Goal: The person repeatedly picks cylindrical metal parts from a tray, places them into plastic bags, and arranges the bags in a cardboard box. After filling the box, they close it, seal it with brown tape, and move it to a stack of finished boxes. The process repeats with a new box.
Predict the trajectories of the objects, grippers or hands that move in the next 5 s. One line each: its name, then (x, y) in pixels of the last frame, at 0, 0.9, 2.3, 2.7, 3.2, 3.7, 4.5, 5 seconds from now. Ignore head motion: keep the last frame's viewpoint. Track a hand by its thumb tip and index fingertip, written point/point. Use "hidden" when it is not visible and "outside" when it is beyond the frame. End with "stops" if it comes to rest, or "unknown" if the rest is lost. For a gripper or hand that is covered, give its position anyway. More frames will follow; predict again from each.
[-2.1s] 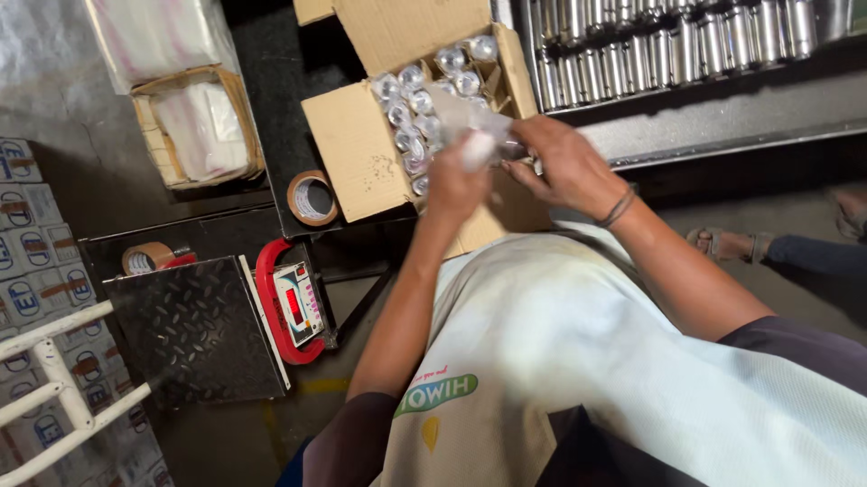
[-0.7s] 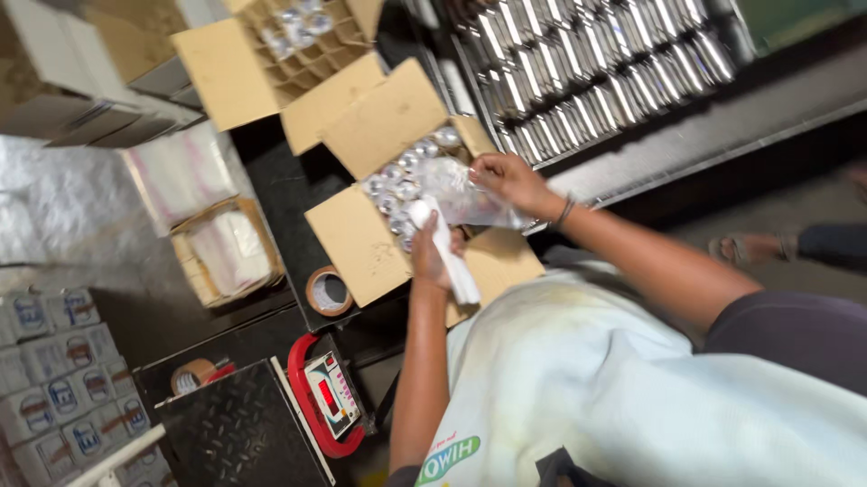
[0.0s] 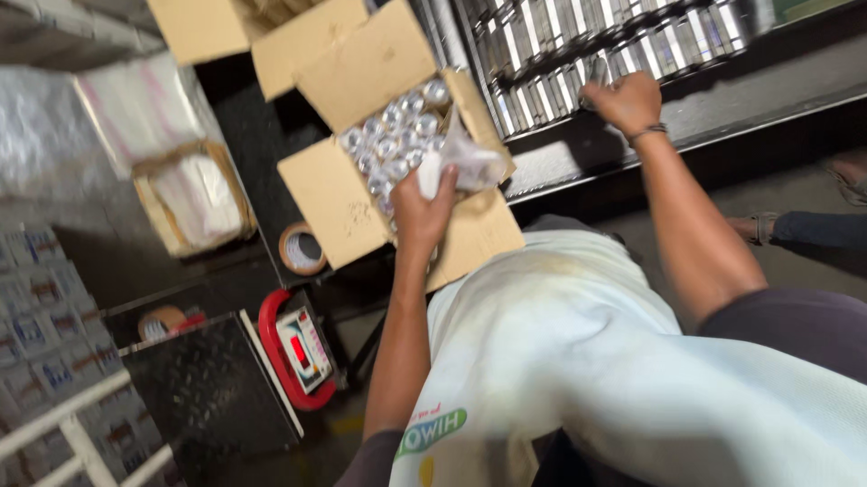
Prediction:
folded bundle of plastic bags: (429, 174) (411, 255) (389, 189) (405, 179) (420, 236) (432, 211) (405, 173) (456, 177)
clear plastic bag: (470, 158) (455, 200) hidden hidden hidden hidden hidden hidden
shiny metal cylinder: (595, 81) (462, 202) hidden hidden hidden hidden hidden hidden
clear plastic bag: hidden hidden (424, 171) (436, 155) (460, 189) hidden hidden hidden
shiny metal cylinder: hidden hidden (521, 91) (471, 160) (468, 185) hidden hidden hidden
shiny metal cylinder: hidden hidden hidden hidden hidden hidden (528, 23) (476, 157)
left hand: (447, 167)/(441, 174) (407, 229)/(416, 219) (409, 189)/(402, 190) (426, 171)/(420, 168) (413, 189)/(420, 194) (415, 192)/(417, 176) (419, 168)/(414, 174) (465, 175)/(471, 166)
right hand: (580, 94)/(599, 107) (453, 224)/(448, 182) (492, 102)/(504, 64) (491, 142)/(490, 159) (469, 195)/(464, 166) (455, 193)/(458, 170) (515, 37)/(550, 28) (475, 157)/(464, 137)

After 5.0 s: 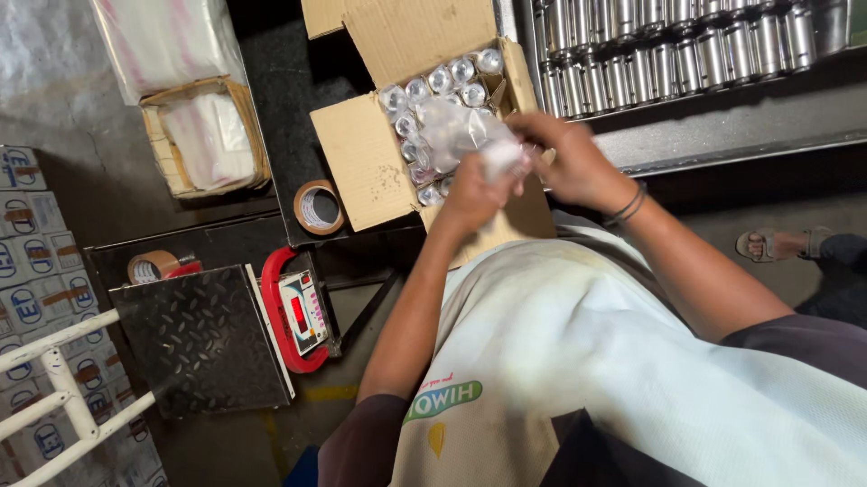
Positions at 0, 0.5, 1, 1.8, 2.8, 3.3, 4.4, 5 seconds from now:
folded bundle of plastic bags: (499, 161) (428, 217) (454, 191) (454, 139) (456, 208) (477, 133) (451, 196) (461, 191)
clear plastic bag: (461, 130) (472, 176) hidden hidden hidden hidden hidden hidden
clear plastic bag: hidden hidden hidden (493, 138) (515, 131) hidden hidden hidden
shiny metal cylinder: hidden hidden hidden (607, 4) (515, 132) hidden hidden hidden
clear plastic bag: hidden hidden hidden hidden hidden (507, 143) (497, 119) (507, 117)
left hand: (509, 160)/(514, 152) (427, 172)/(430, 182) (440, 162)/(450, 146) (470, 134)/(459, 151) (462, 179)/(467, 168) (495, 142)/(491, 135) (446, 141)/(458, 154) (466, 158)/(471, 150)
right hand: (522, 143)/(513, 121) (516, 186)/(511, 174) (470, 173)/(472, 157) (585, 20)/(619, 38) (512, 134)/(509, 116) (525, 152)/(533, 119) (514, 123)/(512, 115) (485, 124)/(489, 116)

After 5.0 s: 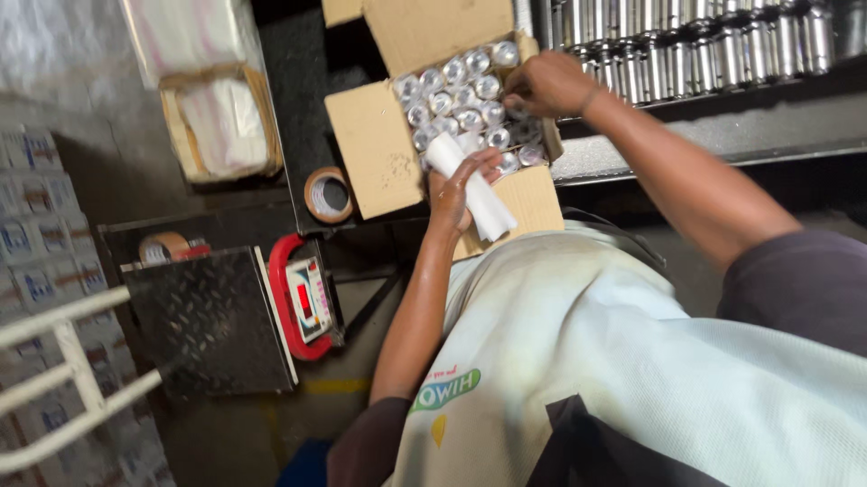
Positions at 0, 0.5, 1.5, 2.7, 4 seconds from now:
cardboard box with dividers, white outside: (467, 119) (467, 119) (467, 119) (460, 119) (452, 189)
folded bundle of plastic bags: (470, 187) (502, 131) (450, 178) (438, 200) (408, 199)
clear plastic bag: hidden (525, 139) (492, 172) hidden hidden
left hand: (477, 153)/(482, 147) (516, 143)/(508, 143) (454, 142)/(452, 141) (452, 202)/(450, 201) (432, 184)/(428, 152)
right hand: (497, 121)/(501, 113) (540, 158)/(545, 134) (508, 150)/(493, 166) (565, 87)/(539, 115) (535, 148)/(534, 139)

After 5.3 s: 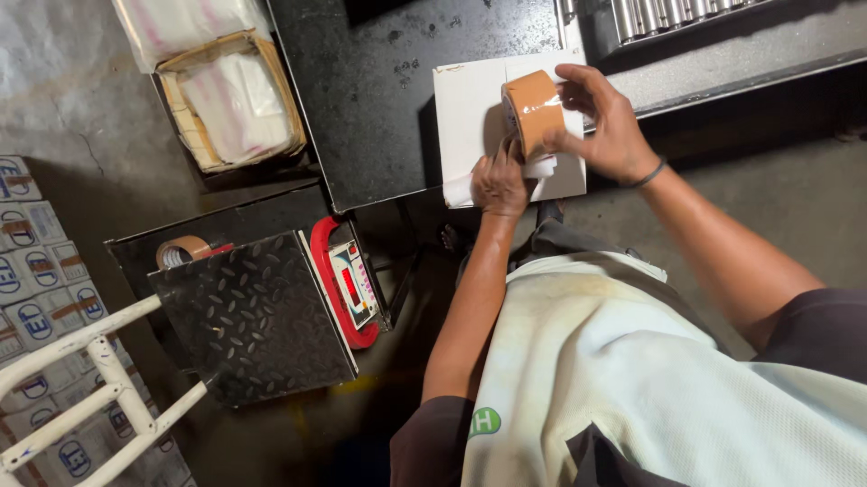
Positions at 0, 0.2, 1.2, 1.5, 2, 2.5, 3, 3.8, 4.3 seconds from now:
cardboard box with dividers, white outside: (508, 129) (508, 129) (508, 129) (508, 129) (508, 129) (503, 146) (512, 124) (525, 130) (398, 201)
roll of brown tape: (534, 115) (528, 115) (526, 119) (521, 116) (510, 56) hidden hidden (388, 173) hidden
folded bundle of plastic bags: (499, 181) (498, 181) (494, 184) (496, 182) (487, 181) (496, 214) (503, 241) (470, 215) (433, 315)
left hand: (521, 155)/(515, 129) (546, 153)/(514, 133) (545, 157)/(508, 140) (533, 158)/(507, 130) (537, 147)/(473, 130) (521, 213)/(513, 212) (523, 209)/(509, 211) (465, 182)/(453, 157) (436, 298)/(433, 290)
right hand: (540, 140)/(555, 79) (557, 129)/(562, 91) (561, 142)/(563, 142) (545, 125)/(539, 114) (480, 79)/(495, 54) (436, 87)/(464, 77) (502, 213)/(508, 208) (535, 57)/(529, 50) (333, 114)/(335, 129)

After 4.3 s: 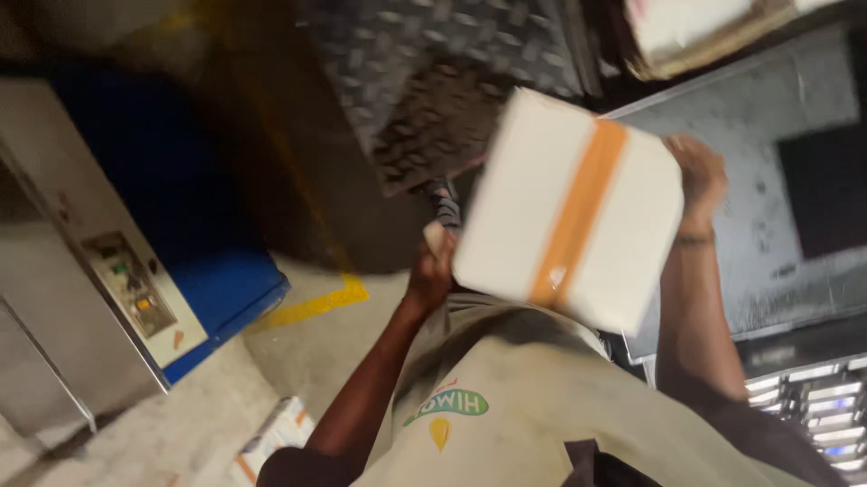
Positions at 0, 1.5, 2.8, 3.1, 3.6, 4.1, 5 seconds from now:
cardboard box with dividers, white outside: (569, 210) (442, 344) outside outside outside hidden hidden
folded bundle of plastic bags: (436, 250) (432, 367) outside outside outside outside (311, 379)
left hand: (459, 255)/(461, 244) (439, 361)/(437, 344) outside outside outside outside (334, 358)/(327, 367)
right hand: (688, 148)/(665, 146) (390, 304)/(386, 302) outside outside outside outside (463, 323)/(467, 310)

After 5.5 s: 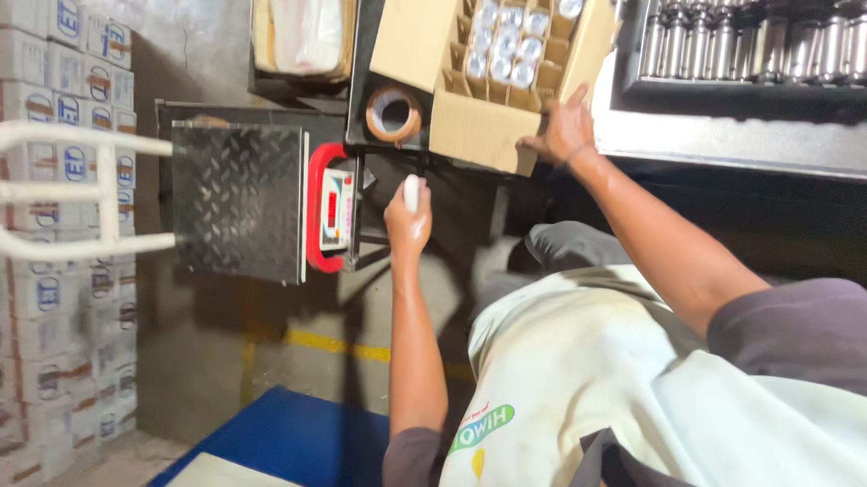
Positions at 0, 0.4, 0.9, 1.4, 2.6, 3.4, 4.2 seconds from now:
second cardboard box with dividers: (508, 57) (522, 64) (567, 66) (566, 51) stops
folded bundle of plastic bags: (412, 193) (419, 138) (474, 141) (561, 141) (547, 118) (540, 140) (540, 86)
clear plastic bag: hidden hidden hidden (576, 91) (592, 110) hidden hidden
left hand: (425, 186)/(421, 183) (466, 148)/(435, 81) (494, 116)/(491, 98) (560, 98)/(569, 93) (567, 104)/(575, 93) (542, 100)/(548, 96) (562, 78)/(548, 88)
right hand: (518, 142)/(547, 100) (557, 153)/(575, 132) (596, 170)/(595, 143) (601, 86)/(607, 86) (605, 107)/(596, 101) (580, 93)/(585, 100) (683, 82)/(674, 105)

